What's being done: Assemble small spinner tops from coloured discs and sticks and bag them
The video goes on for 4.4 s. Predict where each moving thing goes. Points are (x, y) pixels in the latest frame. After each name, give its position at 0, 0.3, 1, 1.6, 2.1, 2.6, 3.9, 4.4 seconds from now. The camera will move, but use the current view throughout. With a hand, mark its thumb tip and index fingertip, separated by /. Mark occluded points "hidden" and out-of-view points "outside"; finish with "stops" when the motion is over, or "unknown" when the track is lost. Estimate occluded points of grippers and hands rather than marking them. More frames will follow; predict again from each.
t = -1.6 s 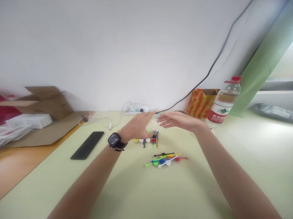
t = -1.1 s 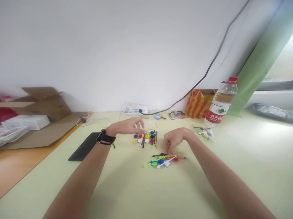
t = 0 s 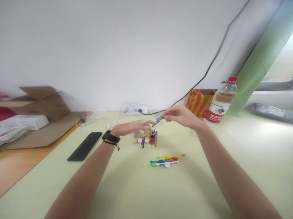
black spinner top: (157, 121) (151, 128) hidden hidden hidden hidden hidden hidden
yellow spinner top: (169, 157) (169, 157) (169, 157) (174, 127) (165, 122) (165, 123) (154, 129) (150, 132)
left hand: (149, 128)/(156, 124) (150, 128)/(157, 125) (149, 126)/(157, 123) (150, 126)/(157, 124) (155, 130)/(162, 131) (154, 129)/(162, 128) (155, 129)/(159, 131) (154, 126)/(161, 127)
right hand: (164, 118)/(162, 118) (161, 120)/(159, 119) (177, 162)/(171, 157) (176, 128)/(172, 129) (165, 121)/(166, 120) (164, 121)/(169, 119) (158, 123)/(159, 124) (157, 118)/(159, 126)

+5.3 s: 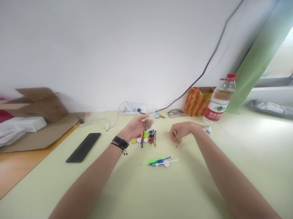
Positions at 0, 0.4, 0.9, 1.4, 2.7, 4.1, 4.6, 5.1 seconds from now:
clear plastic bag: (148, 122) (155, 120) (158, 129) (158, 125) (154, 127) stops
black spinner top: (145, 125) (148, 122) (149, 125) (151, 123) (147, 121) stops
red spinner top: (176, 137) (177, 138) (179, 111) (171, 112) (156, 129) (157, 136) (155, 133) (156, 134)
green spinner top: (153, 161) (153, 161) (153, 161) (153, 161) (153, 162) (162, 124) (159, 124) (160, 126)
left hand: (148, 117)/(150, 118) (153, 122)/(153, 123) (155, 129)/(155, 128) (156, 129)/(154, 128) (151, 126)/(147, 126) (151, 130)/(149, 128) stops
right hand: (179, 147)/(176, 143) (181, 143)/(177, 142) (179, 107)/(180, 106) (174, 109)/(172, 107) (165, 167)/(164, 160) (167, 118)/(165, 119) (168, 114)/(167, 117) (167, 118)/(167, 119)

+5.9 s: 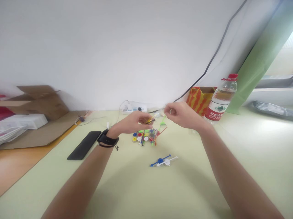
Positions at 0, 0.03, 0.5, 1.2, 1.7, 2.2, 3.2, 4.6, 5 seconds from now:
clear plastic bag: (157, 128) (157, 128) (156, 128) (151, 126) (149, 126) (151, 127) (152, 125) (161, 127) (165, 139)
yellow spinner top: (149, 120) (149, 120) (149, 120) (144, 118) (142, 118) (143, 120) (142, 117) hidden (156, 132)
red spinner top: (158, 134) (158, 134) (157, 134) (152, 133) hidden hidden hidden hidden (173, 140)
green spinner top: (163, 124) (163, 124) (159, 129) (154, 128) (152, 128) (153, 129) (153, 129) (167, 127) (167, 139)
blue spinner top: (161, 161) (161, 161) (161, 161) (161, 161) (160, 159) (169, 109) (148, 128) hidden (169, 145)
white spinner top: (168, 162) (168, 162) (168, 162) (168, 162) (168, 162) (168, 162) (168, 162) (184, 117) (180, 118)
left hand: (153, 128)/(152, 127) (153, 128)/(152, 127) (153, 127)/(152, 126) (148, 125)/(147, 124) (146, 124)/(147, 121) (145, 128)/(147, 123) (147, 123)/(148, 119) (159, 133)/(159, 115) (167, 165)/(168, 140)
right hand: (169, 116)/(168, 118) (169, 116)/(168, 118) (167, 122)/(168, 125) (167, 127)/(174, 129) (167, 157)/(165, 156) (175, 108)/(174, 110) (167, 113)/(169, 117) (171, 118)/(176, 121) (165, 121)/(169, 125)

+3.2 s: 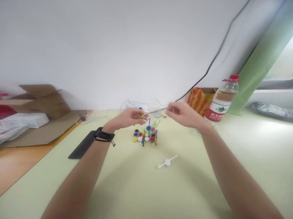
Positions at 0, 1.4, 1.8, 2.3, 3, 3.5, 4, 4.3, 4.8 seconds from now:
clear plastic bag: (152, 125) (162, 127) (166, 139) (161, 141) (160, 152) (160, 153) (158, 152) (160, 153) (158, 149)
yellow spinner top: (143, 117) hidden (157, 131) (153, 138) (151, 142) (156, 143) (156, 143) (159, 145) (166, 136)
red spinner top: hidden hidden (174, 140) (168, 144) (164, 156) stops
green spinner top: (153, 128) (168, 127) (167, 139) (163, 143) (160, 151) (163, 154) (163, 154) (163, 153) hidden
blue spinner top: (149, 128) hidden (169, 145) (163, 148) (155, 157) (154, 157) hidden hidden hidden
white spinner top: (168, 162) (185, 117) (181, 117) (175, 124) (179, 118) (169, 132) (167, 133) (165, 135) (177, 129)
left hand: (148, 122)/(149, 119) (160, 133)/(160, 115) (167, 165)/(169, 140) (167, 157)/(165, 142) (169, 161)/(167, 152) (169, 161)/(168, 152) (168, 160)/(166, 150) (169, 164)/(167, 150) (167, 157)/(165, 144)
right hand: (167, 113)/(169, 117) (172, 118)/(177, 121) (166, 121)/(170, 125) (161, 130)/(164, 133) (164, 121)/(163, 124) (166, 135)/(161, 138) (163, 136)/(162, 140) (166, 136)/(166, 142) (171, 130)/(170, 135)

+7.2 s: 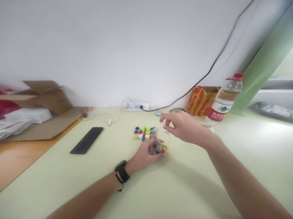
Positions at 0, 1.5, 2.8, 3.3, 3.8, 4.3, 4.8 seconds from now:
white spinner top: (164, 129) (158, 145) (160, 146) (160, 147) (162, 150) (164, 147) (153, 140)
left hand: (166, 155)/(165, 144) (166, 154)/(165, 148) (166, 153)/(164, 146) (168, 158)/(167, 154) (168, 157)/(167, 148) (166, 154)/(165, 144) (163, 147)/(163, 141)
right hand: (168, 127)/(162, 124) (163, 147)/(159, 151) (164, 156)/(157, 149) (162, 158)/(158, 153) (164, 149)/(157, 146) (168, 147)/(164, 147) (157, 136)/(161, 142)

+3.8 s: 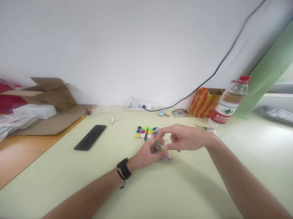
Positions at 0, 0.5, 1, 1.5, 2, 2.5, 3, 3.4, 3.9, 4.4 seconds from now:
clear plastic bag: (162, 150) (163, 150) (162, 149) (162, 149) (162, 151) (162, 155) (161, 152) (163, 156) (161, 153) (164, 156)
yellow spinner top: hidden hidden hidden hidden hidden (169, 154) (167, 153) (171, 161) (169, 157) (171, 159)
red spinner top: hidden hidden hidden hidden hidden (164, 159) (164, 156) (165, 166) (163, 161) (165, 164)
blue spinner top: hidden hidden (160, 154) (160, 154) (160, 155) (159, 160) (158, 158) (159, 166) (158, 162) (160, 166)
white spinner top: (165, 149) (167, 147) (156, 140) (160, 142) (161, 142) (162, 146) (162, 146) (165, 151) stops
left hand: (170, 156)/(169, 148) (168, 154)/(167, 144) (166, 147)/(165, 141) (166, 147)/(166, 140) (166, 146)/(166, 140) (165, 149)/(166, 143) (163, 139)/(165, 139) (165, 143)/(164, 145) (159, 138)/(159, 137) (159, 139)/(157, 138)
right hand: (167, 149)/(160, 145) (171, 146)/(167, 147) (161, 135)/(164, 142) (164, 141)/(159, 141) (166, 143)/(159, 141) (166, 150)/(161, 148) (169, 138)/(168, 137) (173, 147)/(171, 143) (172, 139)/(169, 138) (173, 141)/(170, 139)

